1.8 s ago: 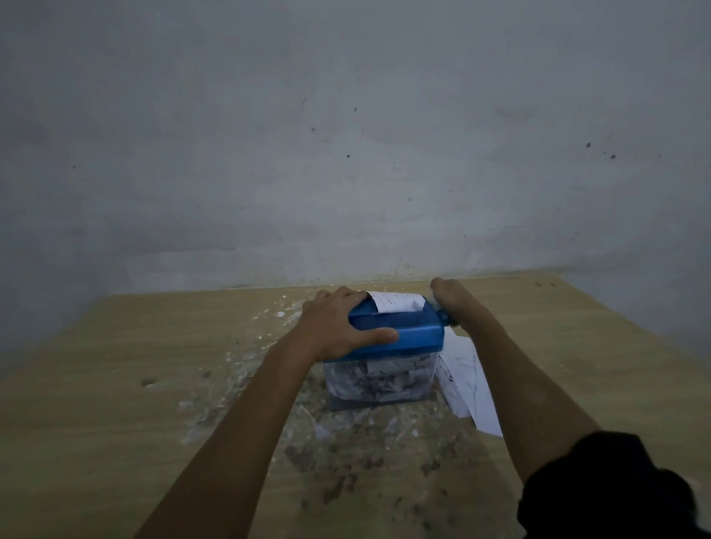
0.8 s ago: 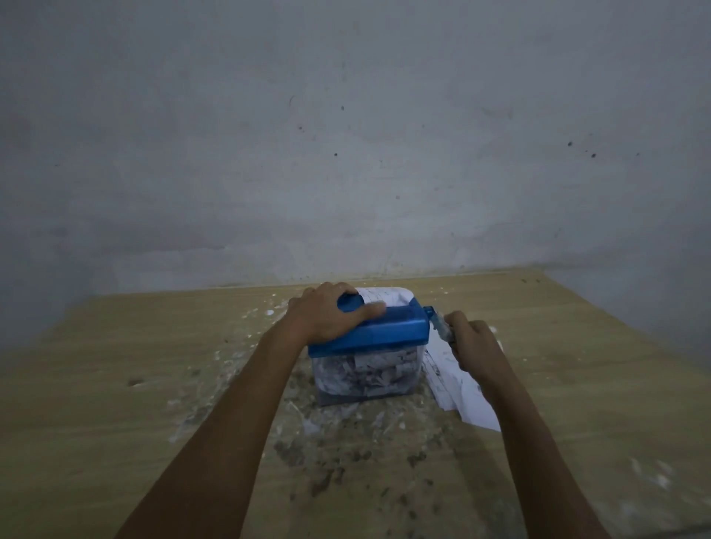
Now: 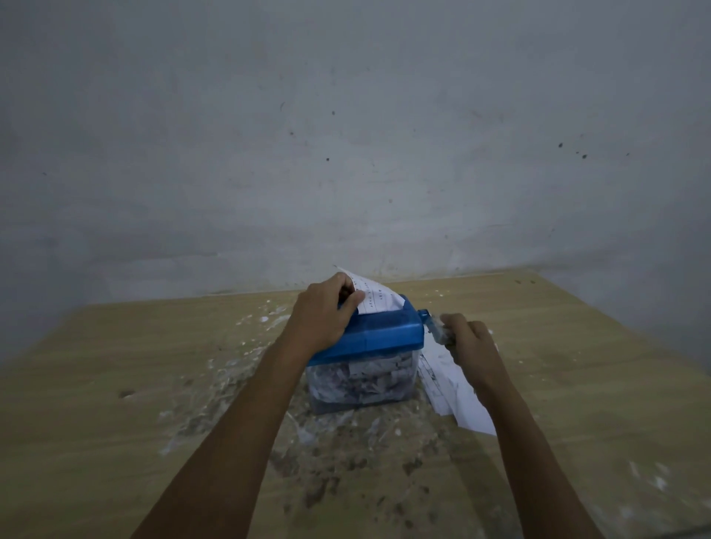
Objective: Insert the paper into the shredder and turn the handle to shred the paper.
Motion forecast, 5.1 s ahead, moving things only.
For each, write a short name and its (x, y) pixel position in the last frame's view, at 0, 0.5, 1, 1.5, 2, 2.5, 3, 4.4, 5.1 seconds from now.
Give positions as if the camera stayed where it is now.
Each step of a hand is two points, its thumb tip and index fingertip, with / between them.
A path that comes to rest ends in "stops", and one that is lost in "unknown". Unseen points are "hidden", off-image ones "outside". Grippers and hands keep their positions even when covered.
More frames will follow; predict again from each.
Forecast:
shredder crank handle: (438, 329) (430, 299) (441, 311) (452, 328) (436, 305) (440, 339) (443, 357) (439, 345) (442, 305)
paper strip with lines of text: (374, 295) (375, 296) (382, 293) (396, 293) (385, 291) (388, 282) (391, 287) (390, 298) (389, 304)
left hand: (361, 291)/(350, 300) (367, 293)/(354, 299) (368, 293)/(359, 295) (381, 300)/(368, 306) (379, 301)/(373, 295) (404, 329)/(376, 295) (404, 327)/(379, 292) (405, 327)/(366, 307) (404, 331)/(376, 302)
right hand: (444, 314)/(437, 336) (442, 267)/(434, 296) (450, 295)/(449, 314) (460, 310)/(463, 339) (443, 267)/(433, 297) (435, 345)/(432, 349) (453, 368)/(451, 382) (448, 357)/(444, 360) (461, 276)/(453, 304)

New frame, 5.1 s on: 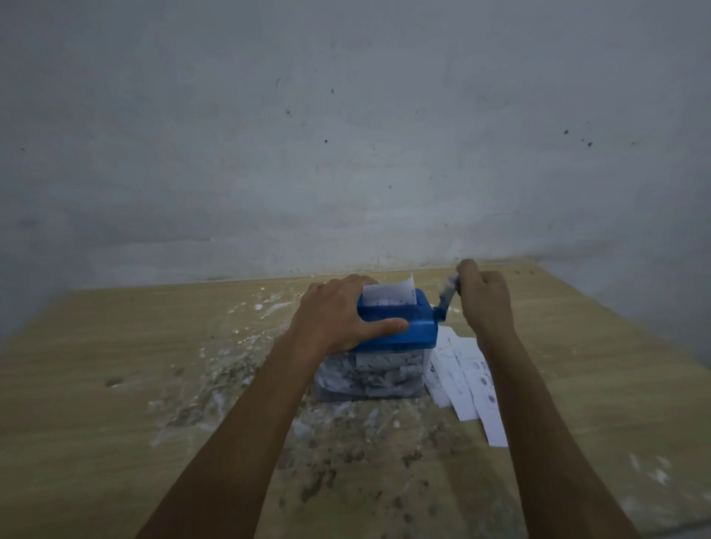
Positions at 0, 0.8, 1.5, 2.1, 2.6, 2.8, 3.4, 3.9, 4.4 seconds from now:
blue-lidded manual paper shredder: (372, 345) (375, 345) (374, 344) (375, 343) (376, 343) (375, 343) (375, 341) (352, 344) (348, 343)
shredder crank handle: (448, 295) (446, 344) (445, 287) (443, 335) (461, 305) (447, 285) (444, 318) (420, 324) (420, 324)
paper strip with printed pictures: (483, 387) (483, 387) (483, 387) (483, 387) (483, 387) (483, 387) (483, 387) (574, 426) (581, 459)
left hand: (405, 321)/(375, 291) (409, 315)/(379, 287) (407, 320)/(382, 286) (413, 319)/(381, 286) (411, 319)/(380, 285) (411, 319)/(380, 285) (414, 312)/(376, 285) (389, 317)/(356, 285) (367, 327)/(340, 285)
right hand: (465, 264)/(456, 294) (459, 355)/(462, 362) (458, 253)/(438, 278) (446, 340)/(440, 346) (462, 281)/(459, 310) (453, 249)/(438, 280) (448, 317)/(442, 339) (472, 374)/(514, 366) (480, 377)/(514, 371)

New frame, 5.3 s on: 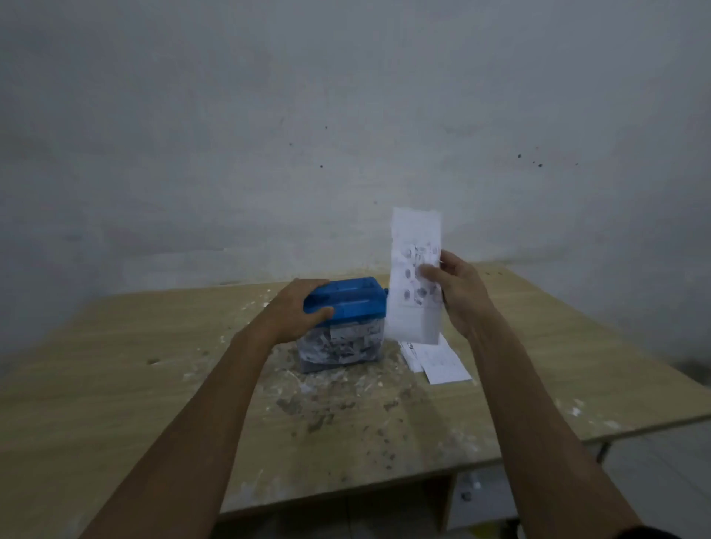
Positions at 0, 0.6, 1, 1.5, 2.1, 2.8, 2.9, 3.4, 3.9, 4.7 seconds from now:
shredder crank handle: hidden hidden hidden hidden (390, 307) (395, 298) (394, 294) (392, 290) (391, 279) (402, 322)
paper strip with printed pictures: (414, 276) (330, 216) (322, 225) (318, 235) (328, 248) (334, 253) (333, 253) (335, 256) (334, 256) (337, 274)
left hand: (331, 307)/(327, 281) (320, 241)/(323, 252) (312, 249)/(316, 257) (313, 263)/(313, 273) (309, 260)/(308, 269) (326, 267)/(315, 268) (331, 271)/(315, 267) (355, 296)/(328, 273) (354, 299)/(329, 270) (353, 297)/(327, 284)
right hand: (420, 271)/(420, 256) (343, 218)/(339, 222) (336, 225)/(331, 230) (355, 244)/(348, 249) (390, 319)/(388, 317) (399, 293)/(408, 318) (397, 285)/(413, 315) (395, 279)/(416, 299) (393, 251)/(395, 272) (408, 337)/(411, 350)

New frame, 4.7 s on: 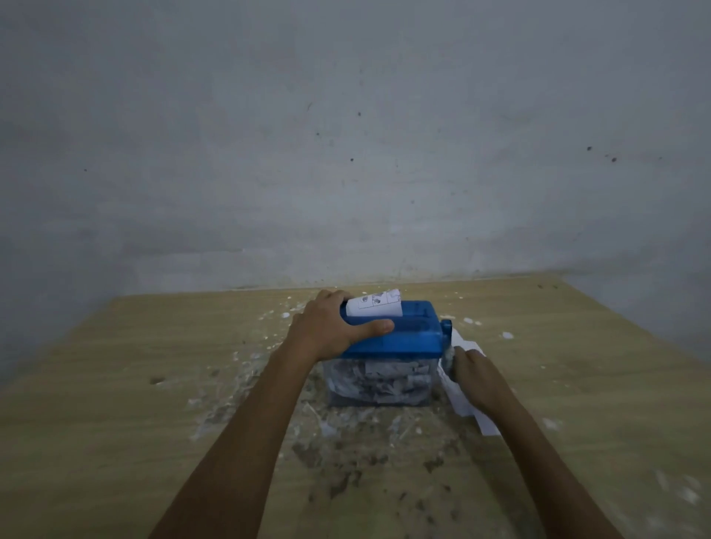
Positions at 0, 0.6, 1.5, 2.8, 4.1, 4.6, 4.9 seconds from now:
shredder crank handle: (448, 353) (455, 311) (441, 299) (459, 322) (450, 343) (460, 320) (458, 329)
paper strip with printed pictures: (374, 303) (373, 299) (374, 293) (370, 285) (366, 290) (365, 293) (371, 294)
left hand: (389, 322)/(356, 299) (394, 326)/(352, 284) (392, 327)/(351, 272) (399, 337)/(348, 272) (404, 329)/(361, 296) (399, 329)/(353, 290) (403, 336)/(357, 290)
right hand: (453, 370)/(456, 384) (472, 287)/(470, 311) (443, 267)/(440, 291) (470, 301)/(467, 333) (452, 350)/(453, 361) (471, 309)/(474, 333) (474, 318)/(476, 357)

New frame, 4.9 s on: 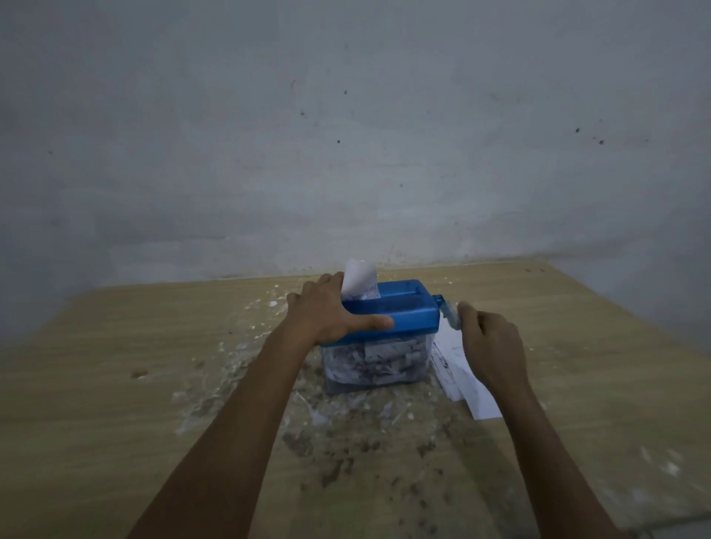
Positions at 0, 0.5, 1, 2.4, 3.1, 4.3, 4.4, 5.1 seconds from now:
shredder crank handle: (449, 313) (448, 279) (441, 302) (439, 291) (467, 288) (499, 310) (506, 296) (462, 312)
paper strip with printed pictures: (360, 280) (362, 281) (363, 288) (366, 295) hidden hidden hidden hidden
left hand: (393, 321)/(345, 276) (391, 321)/(354, 283) (393, 317)/(359, 283) (395, 318)/(367, 279) stops
right hand: (465, 302)/(467, 341) (457, 248)/(443, 278) (432, 307)/(429, 315) (438, 264)/(438, 287) (471, 274)/(472, 305) (474, 301)/(481, 330) (478, 279)/(489, 311) (449, 318)/(447, 327)

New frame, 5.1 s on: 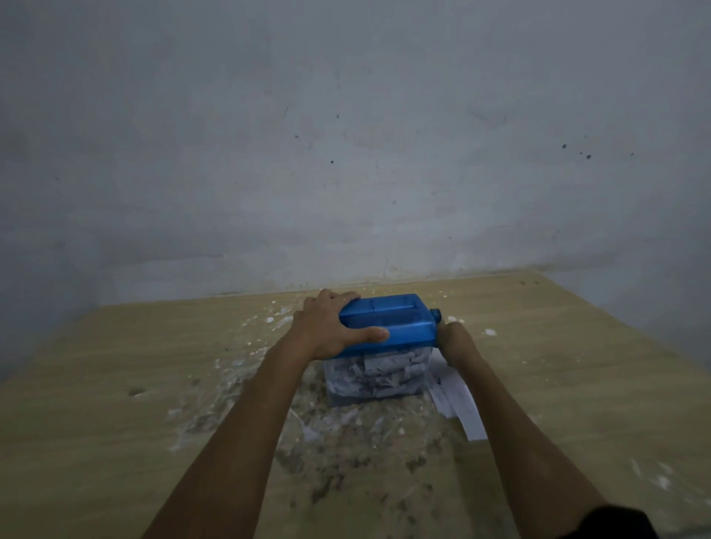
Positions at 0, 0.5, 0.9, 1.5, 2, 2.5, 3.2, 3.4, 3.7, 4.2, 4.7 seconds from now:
blue-lidded manual paper shredder: (378, 348) (356, 359) stops
shredder crank handle: (439, 327) (442, 350) (442, 350) (442, 350) (442, 350) hidden hidden hidden (414, 336) (419, 346) (420, 334)
white paper strip with faint writing: (467, 400) (472, 391) (486, 395) (513, 373) (373, 226) (339, 248) (343, 268) (341, 284) (340, 291) (342, 296) (345, 295)
left hand: (386, 330)/(359, 294) (386, 330)/(350, 294) (364, 342)/(331, 299) (349, 351)/(315, 304) (349, 257)/(346, 249) (314, 253)/(315, 258) (327, 281)/(324, 292) (322, 281)/(320, 291) (321, 286)/(319, 294) (323, 286)/(320, 291) (329, 287)/(322, 288)
right hand: (441, 332)/(438, 341) (448, 379)/(484, 378) (466, 397)/(502, 379) (518, 356)/(517, 359) (394, 237)/(390, 237) (360, 247)/(356, 247) (361, 255)/(361, 273) (391, 258)/(383, 271) (418, 334)/(407, 336) (421, 343)/(428, 376) (419, 331)/(449, 361)

